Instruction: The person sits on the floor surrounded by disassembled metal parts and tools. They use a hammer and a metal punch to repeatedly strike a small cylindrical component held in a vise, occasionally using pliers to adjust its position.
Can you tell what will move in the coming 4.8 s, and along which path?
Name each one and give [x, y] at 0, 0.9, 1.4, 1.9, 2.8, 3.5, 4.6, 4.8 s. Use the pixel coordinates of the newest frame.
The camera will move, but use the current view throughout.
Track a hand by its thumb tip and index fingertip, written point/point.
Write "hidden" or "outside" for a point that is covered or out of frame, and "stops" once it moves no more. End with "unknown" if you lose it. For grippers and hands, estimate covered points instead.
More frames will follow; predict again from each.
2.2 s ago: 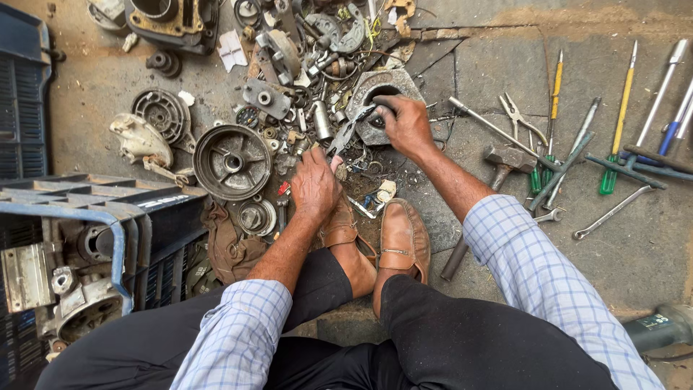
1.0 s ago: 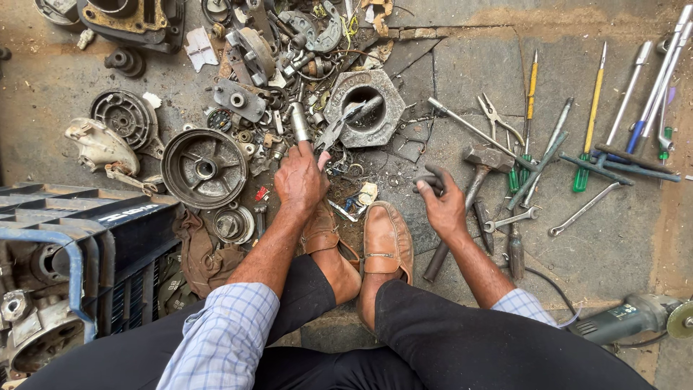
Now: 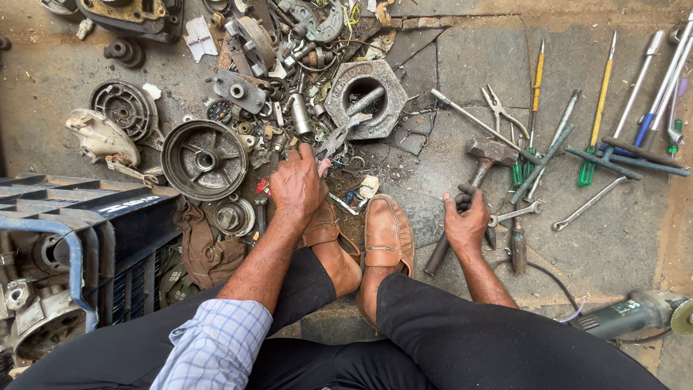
red-handled pliers: [330, 146] [333, 147] [332, 146] [333, 149] [302, 179] [271, 173] [276, 180] [276, 180]
left hand: [329, 165]/[303, 161] [327, 162]/[306, 152] [325, 160]/[307, 145] [309, 165]/[303, 144] [291, 202]/[287, 184] [284, 195]/[265, 180] [263, 227]/[246, 209] [263, 233]/[239, 213]
right hand: [447, 198]/[461, 190] [408, 160]/[414, 151] [383, 128]/[382, 127] [390, 132]/[390, 129] [416, 204]/[432, 185] [416, 209]/[431, 188] [409, 206]/[426, 184] [413, 190]/[423, 171]

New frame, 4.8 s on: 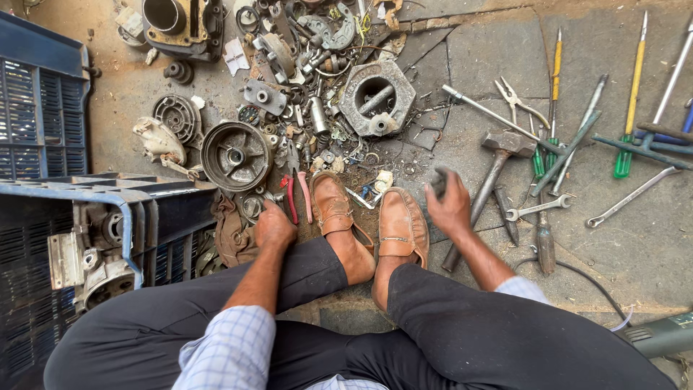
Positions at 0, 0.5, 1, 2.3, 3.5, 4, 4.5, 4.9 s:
small cylindrical metal component: [381, 126] [381, 126] [370, 126] [367, 106] [367, 106] hidden hidden hidden
steel chisel punch with mushroomed head: hidden [256, 199] [286, 182] [343, 117] [348, 123] [356, 123] [376, 136] [383, 139]
heavy hammer with metal handle: [492, 178] [492, 178] [492, 178] [492, 178] [492, 178] [498, 177] [593, 117] [495, 170]
left hand: [288, 228]/[268, 210] [269, 216]/[250, 190] [295, 186]/[280, 169] [360, 118]/[346, 110] [363, 126]/[353, 114] [372, 128]/[362, 119] [371, 151]/[378, 120] [379, 148]/[383, 119]
right hand: [429, 187]/[439, 169] [405, 135]/[376, 106] [388, 135]/[367, 104] [452, 181]/[476, 147] [474, 181]/[503, 165] [483, 196]/[520, 184] [577, 148]/[593, 126] [482, 213]/[503, 201]

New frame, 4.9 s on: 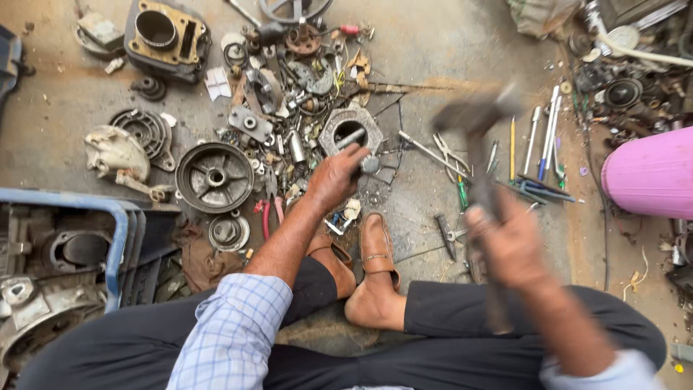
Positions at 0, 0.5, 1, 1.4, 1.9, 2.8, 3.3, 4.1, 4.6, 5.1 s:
steel chisel punch with mushroomed head: [365, 166] [367, 165] [375, 160] [360, 149] [363, 158] [361, 145] [358, 146] [356, 144] [349, 138] [358, 150]
heavy hammer with metal handle: [483, 179] [398, 212] [565, 263] [438, 222] [396, 205] [529, 220] [410, 202] [598, 238] [444, 208] [377, 200]
left hand: [359, 173]/[367, 149] [365, 171]/[373, 153] [367, 167]/[372, 151] [357, 161]/[365, 136] [360, 165]/[369, 146] [356, 158]/[364, 131] [351, 160]/[366, 139] [349, 151]/[359, 125] [345, 149]/[357, 123] [346, 151]/[362, 119]
right hand: [469, 211]/[473, 207] [403, 228]/[402, 237] [475, 265]/[478, 254] [445, 241]/[433, 247] [402, 213]/[405, 223] [519, 247]/[499, 239] [429, 226]/[426, 232] [578, 254]/[525, 231] [459, 234]/[455, 226] [403, 197]/[409, 201]

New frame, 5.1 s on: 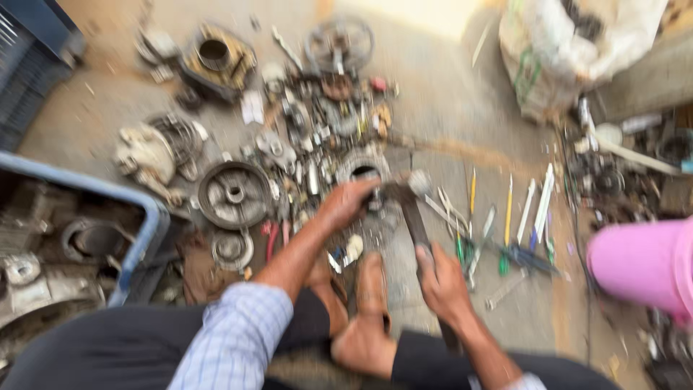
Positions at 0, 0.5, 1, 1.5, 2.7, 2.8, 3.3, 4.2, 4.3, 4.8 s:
small cylindrical metal component: hidden hidden hidden hidden hidden hidden [376, 227] [349, 198] stops
steel chisel punch with mushroomed head: [374, 197] [370, 180] [347, 161] [257, 210] [204, 186] [202, 187] [211, 192] stops
heavy hammer with metal handle: [417, 233] [432, 216] [462, 244] [423, 264] [412, 238] stops
left hand: [362, 197]/[381, 171] [365, 197]/[373, 179] [355, 172]/[353, 160] [278, 222]/[276, 210] [234, 198]/[229, 186] [232, 200]/[228, 188] [242, 204]/[236, 195] [240, 208]/[236, 196] [240, 208]/[238, 198] [241, 209]/[241, 200]
right hand: [415, 243]/[417, 248] [422, 247]/[431, 253] [452, 253]/[441, 271] [399, 261]/[400, 265] [331, 198]/[323, 174] [331, 200]/[321, 181] [372, 225]/[378, 215] [348, 207]/[351, 193] [349, 210]/[355, 194] [346, 206]/[353, 189]

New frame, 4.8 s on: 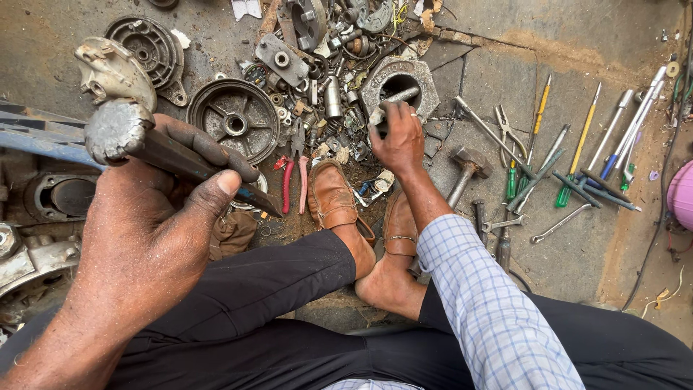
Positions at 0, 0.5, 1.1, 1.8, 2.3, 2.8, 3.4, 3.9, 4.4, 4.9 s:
small cylindrical metal component: [378, 117] [403, 127] [378, 109] [373, 109] [388, 114] [445, 144] [403, 122] [403, 121] [406, 123] hidden
steel chisel punch with mushroomed head: [186, 165] [186, 167] [188, 165] [192, 167] [195, 165] [199, 175] [207, 173] stops
left hand: [228, 182]/[228, 166] [231, 182]/[227, 165] [226, 179]/[221, 164] [231, 180]/[225, 165] [234, 182]/[224, 166] [229, 180]/[216, 162] [237, 181]/[228, 170] [238, 189]/[229, 176] stops
right hand: [373, 128]/[384, 106] [418, 124]/[414, 127] [370, 129]/[390, 98] [362, 123]/[389, 102] [387, 122]/[393, 110] [446, 149]/[452, 140] [410, 128]/[411, 121] [395, 135]/[412, 114] [406, 134]/[426, 117] [404, 145]/[400, 106]

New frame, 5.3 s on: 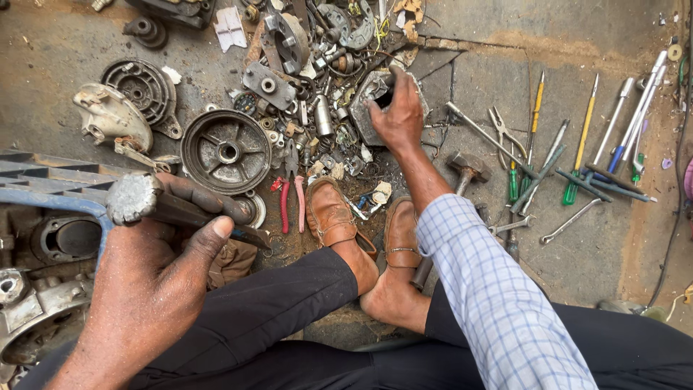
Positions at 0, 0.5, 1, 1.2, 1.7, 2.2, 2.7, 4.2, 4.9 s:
red-handled pliers: [291, 185] [291, 185] [291, 185] [291, 185] [291, 185] [291, 185] [291, 185] [291, 185] [290, 165]
steel chisel punch with mushroomed head: [189, 214] [192, 211] [220, 221] [219, 218] [213, 206] [215, 209] [212, 207] hidden [261, 237]
left hand: [223, 225]/[214, 214] [227, 224]/[225, 213] [246, 230]/[249, 228] [246, 229]/[246, 225] [240, 220]/[238, 214] [246, 223]/[243, 222] [243, 219]/[240, 213] [267, 225]/[258, 218] [300, 180]/[287, 172]
right hand: [369, 103]/[396, 67] [398, 131]/[427, 106] [407, 151]/[417, 137] [407, 122]/[391, 101] [378, 102]/[382, 84] [381, 93]/[387, 86] [380, 100]/[362, 63] [390, 175]/[399, 151] [392, 170]/[396, 151]

